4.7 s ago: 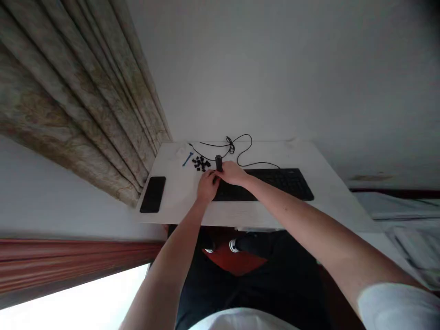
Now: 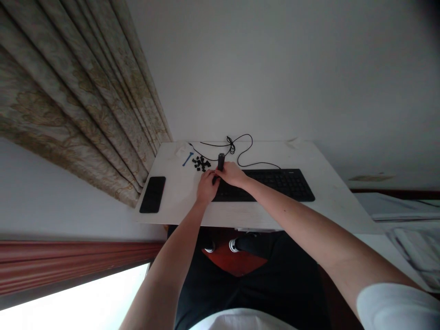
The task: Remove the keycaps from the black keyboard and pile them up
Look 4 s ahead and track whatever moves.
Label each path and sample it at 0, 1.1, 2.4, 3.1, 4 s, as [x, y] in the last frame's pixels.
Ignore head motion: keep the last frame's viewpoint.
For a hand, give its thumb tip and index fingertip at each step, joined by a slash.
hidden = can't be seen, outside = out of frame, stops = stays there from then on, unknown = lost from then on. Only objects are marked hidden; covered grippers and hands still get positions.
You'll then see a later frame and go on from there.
black utility knife: [221, 163] [238, 147] [282, 185] [280, 183] [230, 157]
left hand: [217, 179]/[219, 175] [216, 177]/[217, 176] [205, 168]/[209, 165] [221, 180]/[224, 177] [220, 178]/[222, 175]
right hand: [216, 171]/[218, 175] [226, 159]/[227, 162] [268, 181]/[263, 186] [266, 179]/[262, 184] [222, 168]/[226, 172]

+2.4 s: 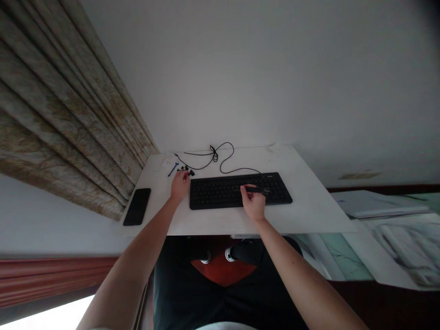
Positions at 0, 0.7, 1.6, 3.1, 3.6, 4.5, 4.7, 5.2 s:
black utility knife: [257, 190] [255, 187] [209, 165] [205, 173] stops
left hand: [187, 177]/[191, 174] [203, 188]/[206, 185] stops
right hand: [242, 186]/[242, 191] [242, 185]/[241, 189] [202, 176]/[206, 180] [200, 181]/[204, 183] stops

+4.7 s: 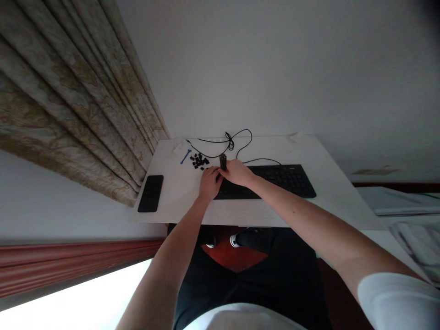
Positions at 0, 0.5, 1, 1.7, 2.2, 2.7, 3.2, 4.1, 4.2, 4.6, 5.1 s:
black utility knife: [223, 163] [223, 163] [229, 140] [229, 157] [225, 163] [227, 163] [221, 147] [284, 181] stops
black keycap: hidden hidden hidden hidden hidden hidden hidden [211, 176] [209, 174] [200, 162] hidden
left hand: [221, 176]/[224, 172] [222, 176]/[223, 172] [222, 176]/[224, 174] [219, 175]/[222, 174] [219, 176]/[223, 172] [220, 176]/[223, 171] [221, 176]/[223, 174] [215, 176]/[216, 174] [213, 173]/[215, 172] [202, 162]/[203, 163] [201, 174]/[206, 174]
right hand: [219, 169]/[221, 172] [219, 170]/[223, 173] [221, 152]/[224, 159] [222, 166]/[224, 171] [219, 171]/[221, 174] [219, 170]/[222, 174] [216, 157]/[220, 161] [269, 176]/[265, 181] stops

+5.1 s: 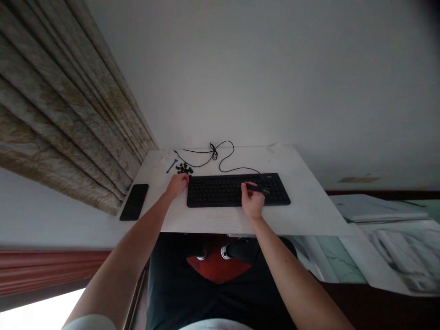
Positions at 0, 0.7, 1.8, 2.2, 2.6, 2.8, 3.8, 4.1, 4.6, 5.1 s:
black utility knife: [256, 189] [257, 188] [215, 166] [211, 166] [209, 169] [211, 173] [217, 168] [213, 167] [211, 166] [209, 168]
left hand: [184, 183]/[189, 183] [204, 182]/[207, 179] [202, 183]/[206, 179] stops
right hand: [243, 184]/[243, 187] [243, 184]/[243, 187] [207, 174]/[211, 179] [204, 175]/[208, 179] [203, 177]/[205, 179] [204, 179]/[207, 181] [208, 176]/[210, 180] [207, 176]/[209, 182] [205, 176]/[209, 181] [204, 176]/[209, 178]

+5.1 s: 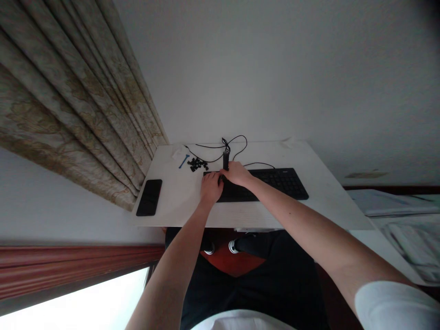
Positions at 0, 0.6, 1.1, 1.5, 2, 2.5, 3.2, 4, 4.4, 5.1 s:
black utility knife: [225, 162] [226, 160] [226, 160] [227, 165] [225, 160] [226, 167] [222, 156] [277, 184] stops
black keycap: hidden hidden hidden hidden hidden hidden hidden [217, 176] [200, 161] hidden
left hand: [220, 181]/[222, 177] [220, 180]/[221, 178] [219, 180]/[221, 178] [221, 180]/[221, 177] [221, 180]/[222, 177] [221, 180]/[221, 178] [222, 178]/[222, 176] [220, 177]/[221, 176] [202, 164]/[203, 165] [226, 181]/[228, 176]
right hand: [220, 171]/[224, 173] [221, 170]/[224, 173] [221, 169]/[224, 174] [221, 174]/[223, 176] [221, 170]/[224, 175] [220, 175]/[222, 177] [218, 165]/[221, 169] [265, 180]/[263, 178] stops

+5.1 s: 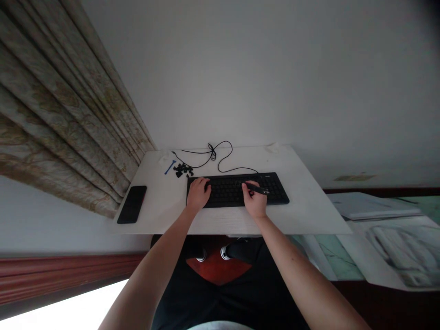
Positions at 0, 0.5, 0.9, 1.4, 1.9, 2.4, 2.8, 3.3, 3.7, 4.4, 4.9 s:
black utility knife: [256, 189] [226, 169] [215, 165] [213, 168] [216, 172] [214, 170] [213, 170] [214, 170] [214, 170] [252, 180] [246, 187]
black keycap: hidden hidden hidden hidden hidden hidden hidden hidden hidden [204, 182] [184, 173]
left hand: [209, 186]/[211, 182] [210, 186]/[210, 182] [209, 185]/[210, 181] [207, 185]/[208, 182] [208, 185]/[209, 183] [209, 185]/[209, 183] [210, 185]/[210, 182] [210, 185]/[210, 182] [210, 185]/[210, 182] [205, 182]/[208, 181] [183, 172]/[185, 176]
right hand: [245, 184]/[245, 184] [214, 174]/[217, 179] [208, 174]/[211, 178] [207, 176]/[209, 178] [208, 179]/[210, 180] [207, 178]/[210, 180] [207, 178]/[209, 179] [208, 177]/[209, 181] [207, 177]/[210, 180] [237, 179]/[237, 182] [235, 185]/[235, 184]

